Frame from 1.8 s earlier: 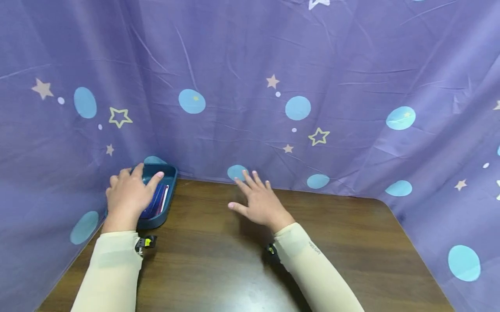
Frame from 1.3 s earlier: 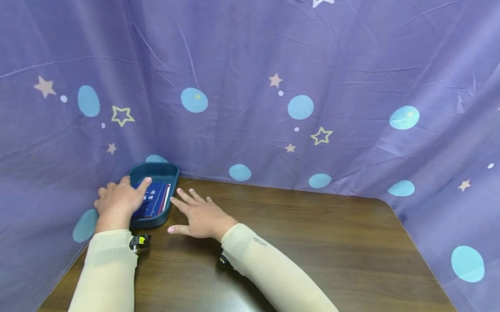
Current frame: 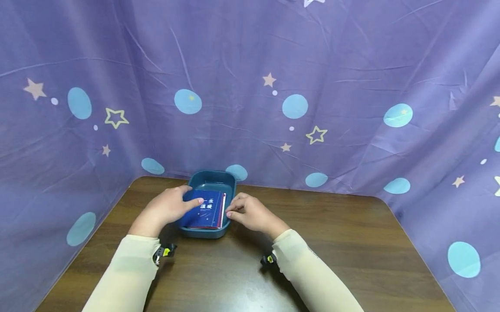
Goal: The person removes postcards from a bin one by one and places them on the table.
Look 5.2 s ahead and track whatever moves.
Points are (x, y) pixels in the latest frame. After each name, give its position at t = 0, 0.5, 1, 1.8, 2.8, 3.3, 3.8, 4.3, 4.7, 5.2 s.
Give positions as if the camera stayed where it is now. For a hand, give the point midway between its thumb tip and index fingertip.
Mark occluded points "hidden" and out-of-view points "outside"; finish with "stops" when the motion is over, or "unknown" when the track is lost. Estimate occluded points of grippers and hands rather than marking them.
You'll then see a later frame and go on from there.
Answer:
teal plastic bin: (209, 204) (248, 204) (256, 207) stops
blue postcard with small white text 一生温暖: (204, 210) (204, 210) (204, 210) (204, 210) (251, 212) (250, 211) (249, 211) (251, 209) (255, 202) (270, 193)
left hand: (191, 193) (224, 201) (228, 202) (228, 206) stops
right hand: (221, 214) (263, 203) (273, 209) (274, 207) (251, 199) (247, 199) (248, 203) (252, 203) (254, 187) (272, 184)

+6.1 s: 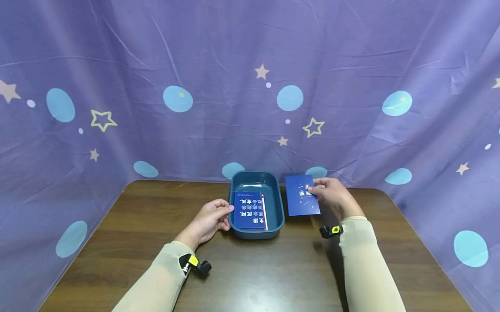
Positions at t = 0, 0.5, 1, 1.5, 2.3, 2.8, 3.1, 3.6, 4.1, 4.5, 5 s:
blue postcard with small white text 一生温暖: (302, 195) (297, 205) (294, 208) (293, 208) (290, 200) stops
blue postcard with rows of white text 生活: (249, 211) (249, 211) (249, 211) (249, 211) (249, 211) (244, 212) (245, 211) (246, 210) (255, 197) (283, 186) (300, 193)
right hand: (303, 187) (298, 197) (296, 201) (296, 202) (261, 185) (242, 198) (243, 200) (246, 199) (256, 182) (288, 181) (303, 189)

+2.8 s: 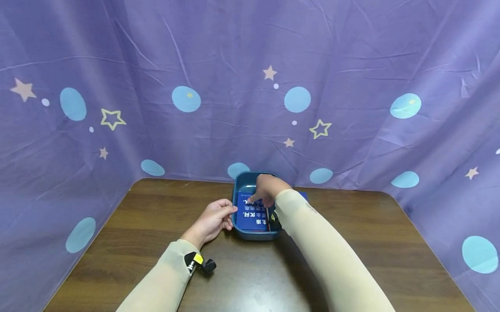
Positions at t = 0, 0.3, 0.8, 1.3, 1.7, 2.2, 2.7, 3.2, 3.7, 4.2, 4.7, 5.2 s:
blue postcard with rows of white text 生活: (252, 212) (252, 212) (253, 211) (263, 198) (292, 187) (309, 195) (303, 205) stops
right hand: (248, 199) (249, 200) (251, 200) (262, 183) (293, 182) (308, 190) (304, 201) (305, 202) (295, 188) (259, 183) (246, 193) (250, 199)

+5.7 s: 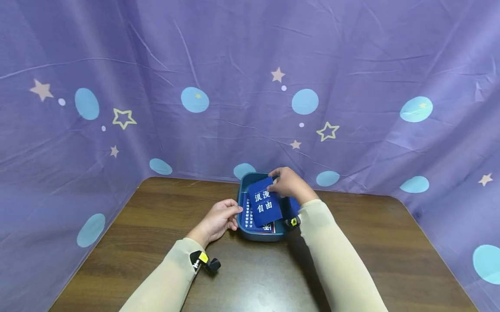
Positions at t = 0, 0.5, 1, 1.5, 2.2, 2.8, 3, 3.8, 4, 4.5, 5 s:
blue postcard with white text 浪漫自由: (264, 202) (288, 193) (318, 192) (316, 204) (313, 209) (307, 207) stops
right hand: (263, 182) (292, 184) (321, 184) (316, 198) (315, 204) (312, 197) (303, 191) (262, 189) (254, 190) (253, 195) (256, 198)

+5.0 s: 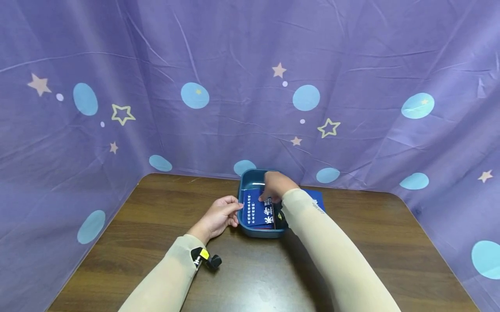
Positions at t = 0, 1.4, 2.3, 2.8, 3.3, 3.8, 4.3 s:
blue postcard with white text 保持温柔: (259, 208) (282, 179) (323, 200) (320, 207) (317, 208) stops
right hand: (257, 195) (291, 173) (322, 192) (316, 200) (318, 204) (310, 187) (275, 181)

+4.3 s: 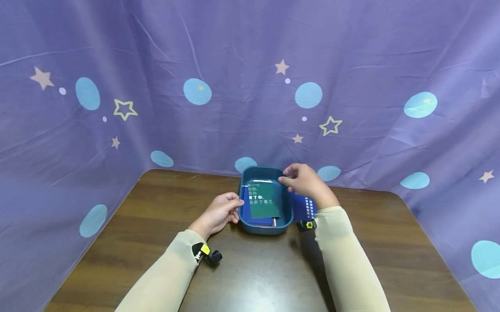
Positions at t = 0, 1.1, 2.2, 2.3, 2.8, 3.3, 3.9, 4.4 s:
green postcard with white text: (264, 200) (264, 198) (310, 184) (315, 184) (327, 194) (318, 202) stops
right hand: (276, 178) (258, 186) (312, 175) (317, 176) (328, 187) (320, 198) (321, 198) (304, 179)

